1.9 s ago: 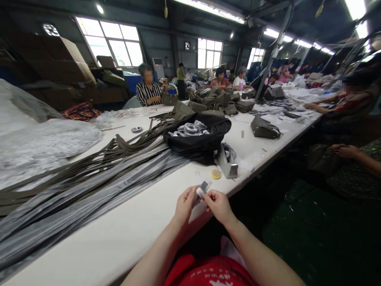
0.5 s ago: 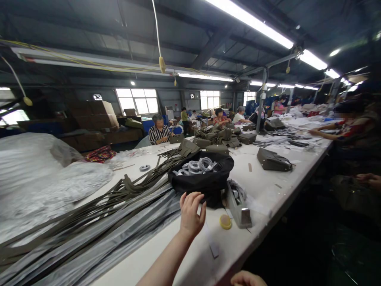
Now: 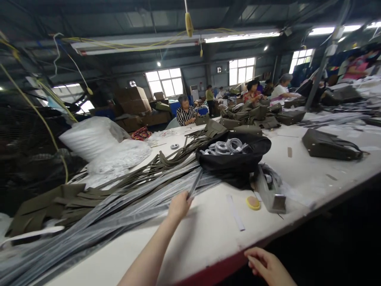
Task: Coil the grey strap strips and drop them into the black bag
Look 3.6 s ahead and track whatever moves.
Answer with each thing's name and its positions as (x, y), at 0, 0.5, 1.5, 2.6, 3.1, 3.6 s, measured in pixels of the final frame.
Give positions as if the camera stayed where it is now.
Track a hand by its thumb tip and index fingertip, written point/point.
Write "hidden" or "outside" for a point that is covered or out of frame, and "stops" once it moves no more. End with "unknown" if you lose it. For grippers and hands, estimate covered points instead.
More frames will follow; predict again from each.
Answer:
grey strap in clear sleeve: (189, 195) (232, 243) (228, 232) (221, 215) (206, 208) (217, 209)
left hand: (192, 198)/(190, 201) (219, 226)/(239, 247) (224, 220)/(235, 223) (230, 223)/(241, 217) (206, 203)/(219, 209) unknown
right hand: (246, 254)/(243, 256) (237, 258)/(234, 265) (233, 235)/(229, 245) (235, 226)/(227, 223) (225, 236)/(218, 232) (234, 225)/(229, 226)

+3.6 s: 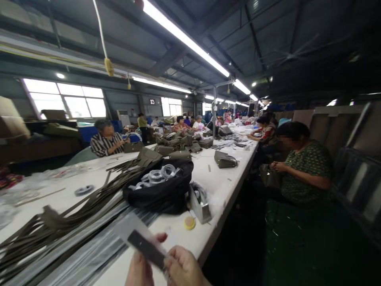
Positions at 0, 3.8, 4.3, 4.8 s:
grey strap in clear sleeve: (150, 251) (173, 244) (167, 252) (161, 262)
right hand: (168, 257)/(166, 264) (183, 258)/(181, 235) unknown

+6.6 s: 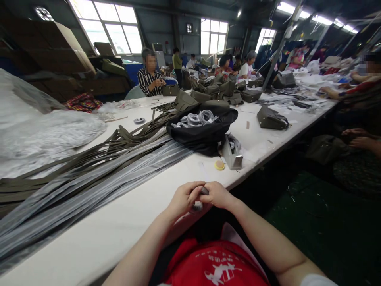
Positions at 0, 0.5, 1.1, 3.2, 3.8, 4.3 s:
grey strap in clear sleeve: (199, 199) (183, 189) (184, 189) (195, 178) (191, 180) (196, 193)
small white paper strip: (202, 173) (202, 173) (203, 167) hidden (185, 195) (193, 187)
left hand: (201, 188)/(206, 186) (181, 186)/(182, 184) (182, 187)/(184, 184) (199, 180)/(194, 173) (184, 173)/(186, 173) (193, 179)/(195, 179)
right hand: (196, 199)/(200, 198) (204, 177)/(207, 175) (209, 174)/(208, 175) (191, 186)/(193, 188) (189, 201)/(188, 186) (199, 181)/(196, 181)

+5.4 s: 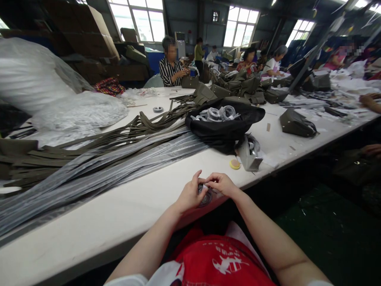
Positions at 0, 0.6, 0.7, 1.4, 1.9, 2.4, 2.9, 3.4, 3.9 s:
grey strap in clear sleeve: (207, 194) (204, 192) (204, 191) (205, 193) (205, 194) (202, 189) (207, 176) (209, 178) (218, 182)
small white paper strip: (205, 187) (207, 189) (207, 189) (208, 190) (207, 191) (203, 184) (205, 179) (206, 181) (216, 185)
left hand: (206, 189)/(203, 171) (207, 192)/(206, 192) (207, 192)/(207, 192) (209, 191)/(210, 194) (207, 195)/(213, 192) (204, 182)/(205, 181) (208, 178)/(207, 180) (211, 181)/(210, 186) (220, 185)/(218, 191)
right hand: (206, 184)/(205, 184) (208, 186)/(206, 187) (209, 186)/(205, 186) (209, 187)/(207, 188) (210, 187)/(210, 189) (218, 186)/(210, 179) (257, 154)/(254, 158) (258, 166)/(258, 172) (221, 186)/(222, 191)

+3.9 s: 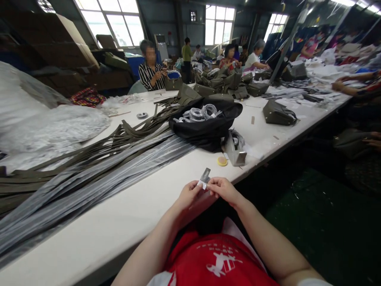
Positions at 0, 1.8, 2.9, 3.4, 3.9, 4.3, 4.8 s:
grey strap in clear sleeve: (203, 182) (209, 133) hidden hidden hidden hidden hidden
grey strap in clear sleeve: hidden hidden (149, 172) (189, 211) (209, 207) (204, 177) (200, 186)
small white paper strip: (202, 185) (209, 131) hidden hidden hidden hidden hidden
right hand: (205, 186)/(207, 190) (202, 146)/(205, 135) (195, 192)/(196, 194) (200, 175)/(205, 169) (213, 221)/(205, 231) (256, 186)/(254, 186) (209, 199)/(202, 186)

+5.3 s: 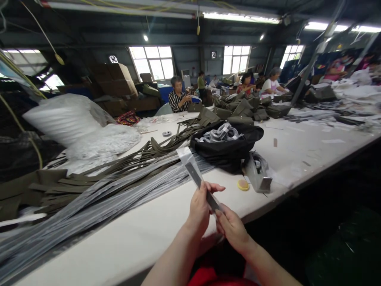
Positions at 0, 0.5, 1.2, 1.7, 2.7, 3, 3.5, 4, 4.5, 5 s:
grey strap in clear sleeve: (210, 199) (218, 198) (229, 202) (222, 214) (231, 209) (217, 197) (225, 209) (214, 207) (197, 184) (211, 201)
left hand: (204, 182)/(210, 190) (225, 202)/(237, 200) (224, 204)/(232, 199) (215, 217)/(214, 231) (229, 218)/(225, 236) (211, 189)/(225, 198) (218, 201)/(228, 227) (222, 214)/(215, 217) (199, 187)/(205, 181) (202, 183)/(213, 202)
right hand: (217, 209)/(211, 215) (229, 203)/(220, 199) (234, 206)/(228, 204) (249, 211)/(243, 206) (245, 200)/(247, 198) (213, 227)/(209, 235) (235, 208)/(230, 189) (242, 214)/(239, 224) (218, 264)/(213, 274) (234, 206)/(230, 208)

